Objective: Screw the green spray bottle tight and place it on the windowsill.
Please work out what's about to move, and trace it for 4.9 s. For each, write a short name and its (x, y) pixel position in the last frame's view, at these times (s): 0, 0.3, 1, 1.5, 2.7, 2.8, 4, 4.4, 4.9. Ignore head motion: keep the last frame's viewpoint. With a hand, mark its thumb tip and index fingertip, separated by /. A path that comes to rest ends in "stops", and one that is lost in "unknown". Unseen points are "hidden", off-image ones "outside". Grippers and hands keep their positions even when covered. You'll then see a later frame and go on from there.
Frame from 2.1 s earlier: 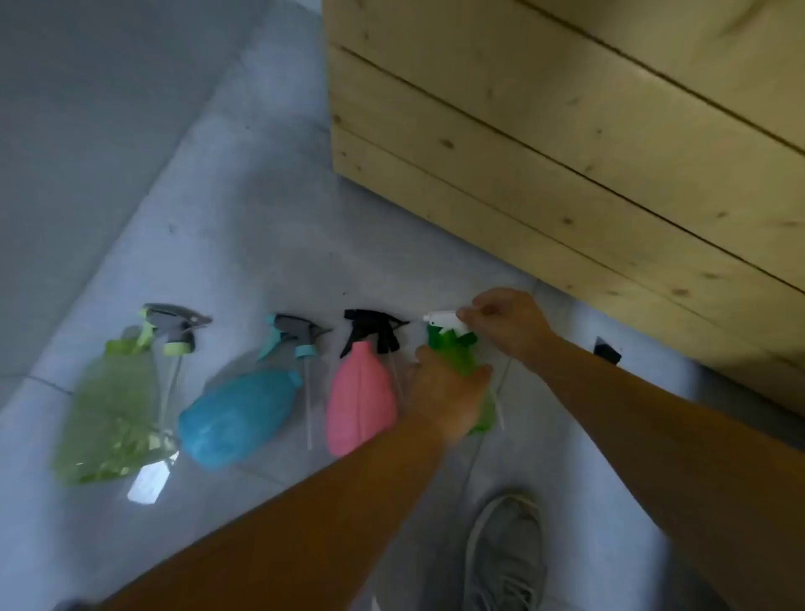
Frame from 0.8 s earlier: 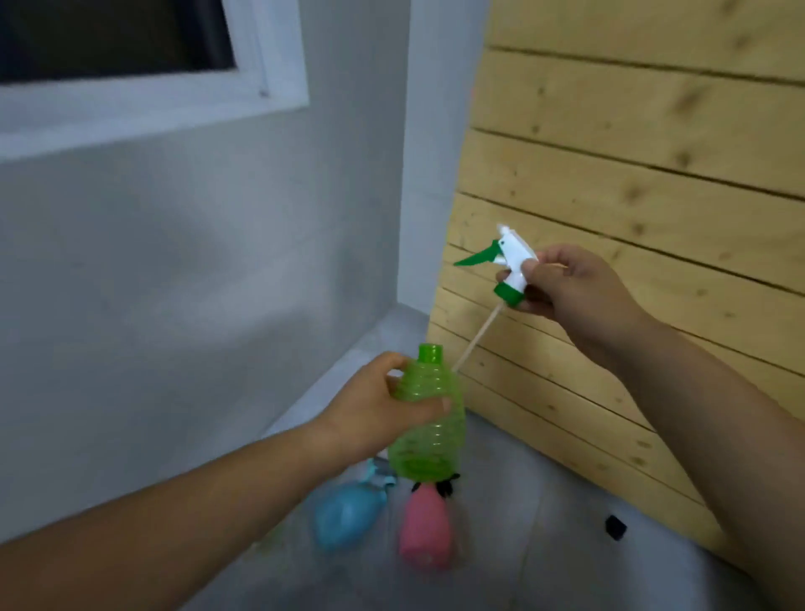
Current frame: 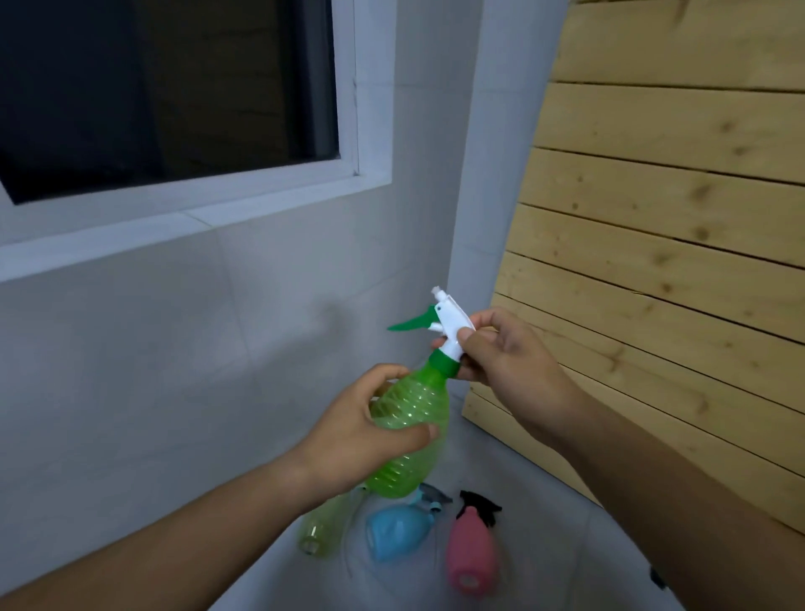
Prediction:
green ribbed bottle: (409, 428) (403, 429) (403, 433) (411, 432) (415, 409) (410, 400) (322, 153) stops
white and green spray head: (449, 324) (443, 329) (446, 333) (454, 333) (435, 298) (428, 291) (310, 80) (308, 83) (306, 86)
left hand: (440, 429)/(427, 383) (427, 421)/(430, 387) (428, 423)/(430, 400) (439, 422)/(427, 388) (430, 386)/(426, 390) (425, 376)/(418, 380) (325, 137)/(314, 146) (319, 142)/(302, 151) (308, 141)/(274, 149)
right hand: (461, 332)/(458, 333) (435, 372)/(432, 339) (421, 359)/(423, 354) (420, 356)/(430, 357) (436, 326)/(420, 337) (435, 325)/(416, 335) (325, 160)/(339, 145) (321, 167)/(338, 149) (322, 168)/(354, 137)

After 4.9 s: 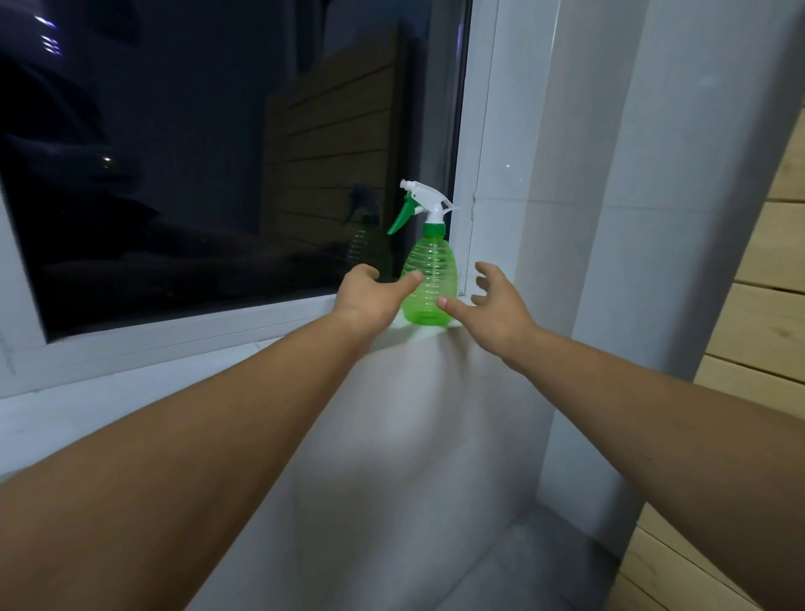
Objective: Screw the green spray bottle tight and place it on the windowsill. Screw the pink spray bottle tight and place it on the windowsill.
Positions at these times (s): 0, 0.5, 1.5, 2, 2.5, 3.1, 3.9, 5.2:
left hand: (427, 268)/(379, 271) (543, 516)/(528, 513) outside outside outside outside outside outside
right hand: (437, 298)/(478, 261) (599, 588)/(604, 558) outside outside outside outside outside outside

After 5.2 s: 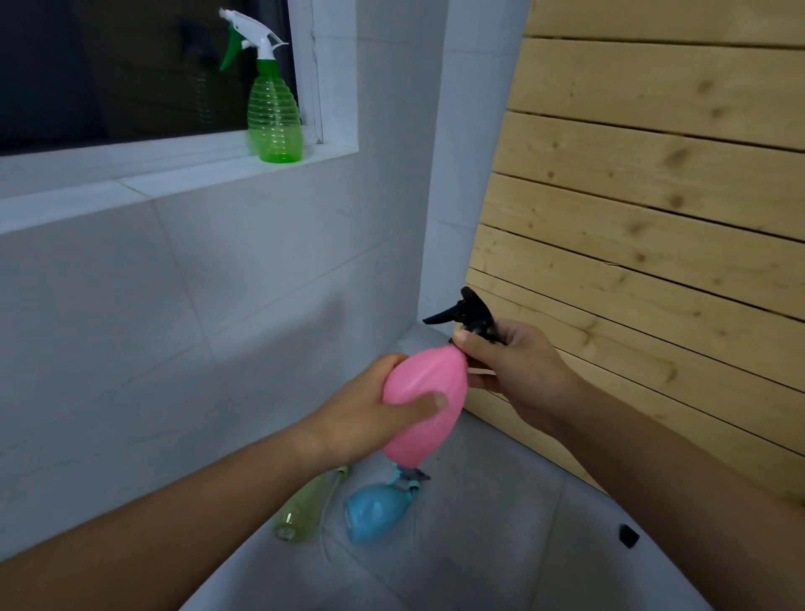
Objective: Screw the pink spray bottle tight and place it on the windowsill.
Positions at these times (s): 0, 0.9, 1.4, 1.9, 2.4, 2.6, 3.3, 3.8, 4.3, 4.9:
pink bottle: (424, 404) (423, 409) (426, 392) (416, 388) (411, 392) (407, 388) (251, 142) (209, 117) stops
black spray head: (470, 314) (464, 310) (461, 294) (449, 281) (437, 276) (433, 275) (208, 5) (167, 8) (172, 20) (178, 22)
left hand: (448, 401)/(429, 363) (441, 414)/(421, 376) (455, 420)/(411, 361) (443, 384)/(412, 348) (429, 375)/(419, 354) (433, 376)/(412, 351) (241, 123)/(238, 114) (202, 95)/(196, 90) (210, 110)/(184, 90) (208, 110)/(150, 91)
right hand: (455, 336)/(452, 342) (453, 333)/(446, 341) (455, 322)/(447, 326) (450, 310)/(439, 314) (442, 310)/(430, 307) (436, 308)/(424, 310) (258, 125)/(265, 77) (219, 101)/(227, 81) (219, 109)/(230, 89) (237, 120)/(254, 108)

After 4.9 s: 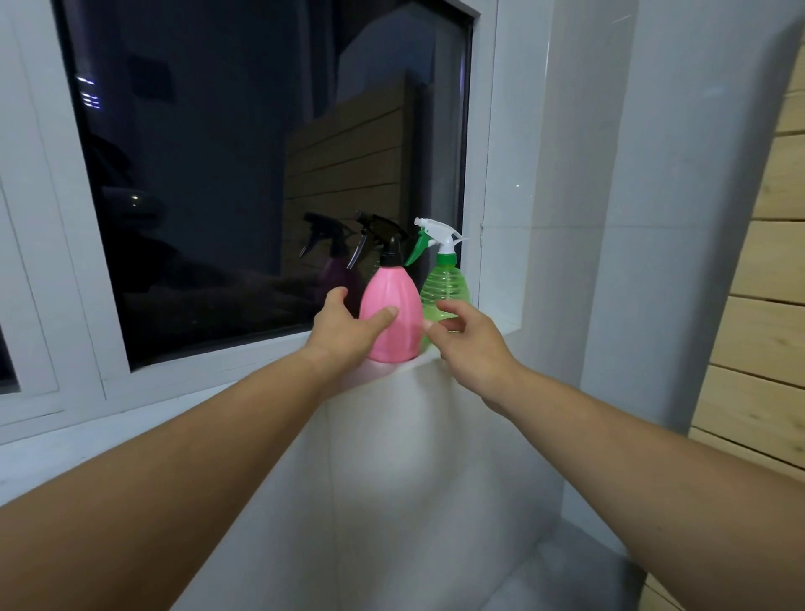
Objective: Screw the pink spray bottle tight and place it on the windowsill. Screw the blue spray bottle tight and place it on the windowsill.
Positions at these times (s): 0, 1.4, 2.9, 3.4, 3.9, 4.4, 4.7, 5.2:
grey and blue spray head: hidden outside outside (729, 608) outside (698, 603) (706, 603) (699, 602)
left hand: (395, 308)/(344, 287) outside outside outside outside outside outside outside
right hand: (424, 318)/(436, 302) outside outside outside outside outside outside outside

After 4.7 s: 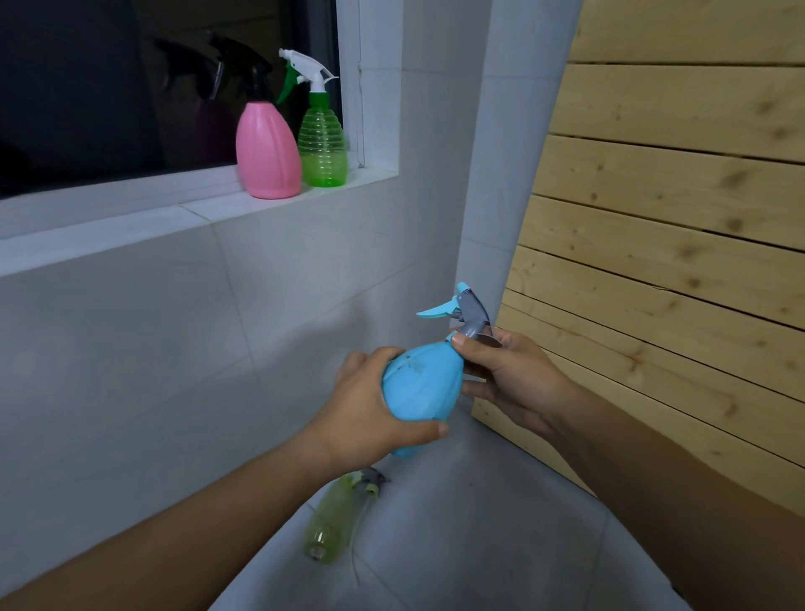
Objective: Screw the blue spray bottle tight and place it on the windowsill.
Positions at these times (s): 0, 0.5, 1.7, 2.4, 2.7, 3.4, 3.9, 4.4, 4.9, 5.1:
blue bottle: (423, 388) (422, 404) (417, 406) (423, 412) (421, 415) (419, 419) (425, 416) (339, 290) (198, 146) (175, 151)
grey and blue spray head: (467, 311) (463, 312) (461, 310) (455, 313) (450, 315) (443, 308) (447, 309) (331, 183) (168, 30) (143, 41)
left hand: (445, 431)/(413, 356) (442, 424)/(416, 374) (436, 403)/(424, 369) (438, 396)/(428, 378) (446, 411)/(422, 378) (419, 388)/(430, 392) (430, 388)/(429, 387) (341, 272)/(332, 261) (170, 128)/(176, 124) (151, 136)/(146, 131)
right hand: (452, 337)/(443, 337) (450, 338)/(443, 340) (455, 339)/(442, 336) (452, 336)/(438, 334) (448, 338)/(434, 338) (446, 334)/(431, 323) (448, 334)/(438, 332) (356, 284)/(351, 247) (189, 150)/(224, 105) (170, 153)/(193, 116)

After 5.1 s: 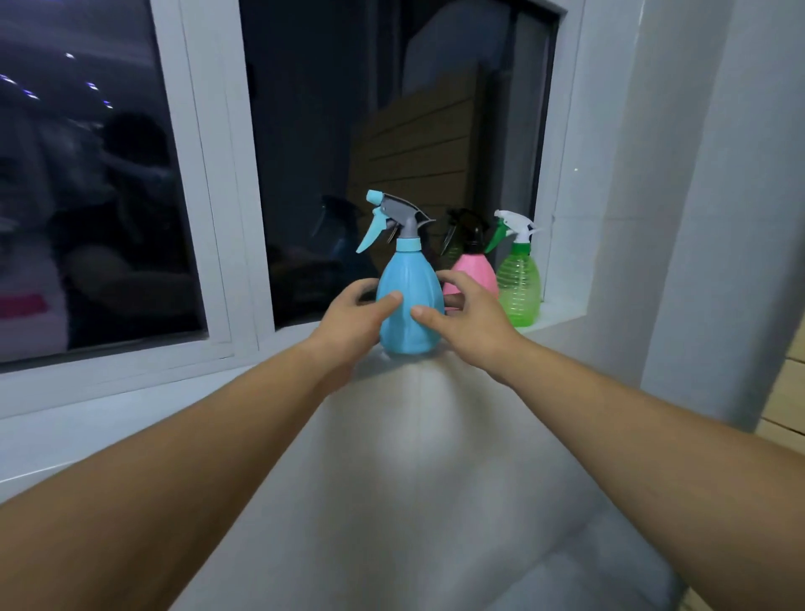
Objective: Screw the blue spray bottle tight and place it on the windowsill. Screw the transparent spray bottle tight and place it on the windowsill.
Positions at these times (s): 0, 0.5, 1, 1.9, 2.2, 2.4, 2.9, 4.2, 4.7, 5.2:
grey and pale green spray head: outside outside outside outside outside outside outside outside outside (768, 565)
left hand: (399, 293)/(389, 284) (407, 302)/(386, 287) (409, 307)/(381, 288) outside outside outside outside outside outside outside
right hand: (413, 308)/(430, 274) (417, 317)/(436, 279) (423, 322)/(444, 284) (547, 599)/(554, 591) outside outside outside outside outside outside/(755, 592)

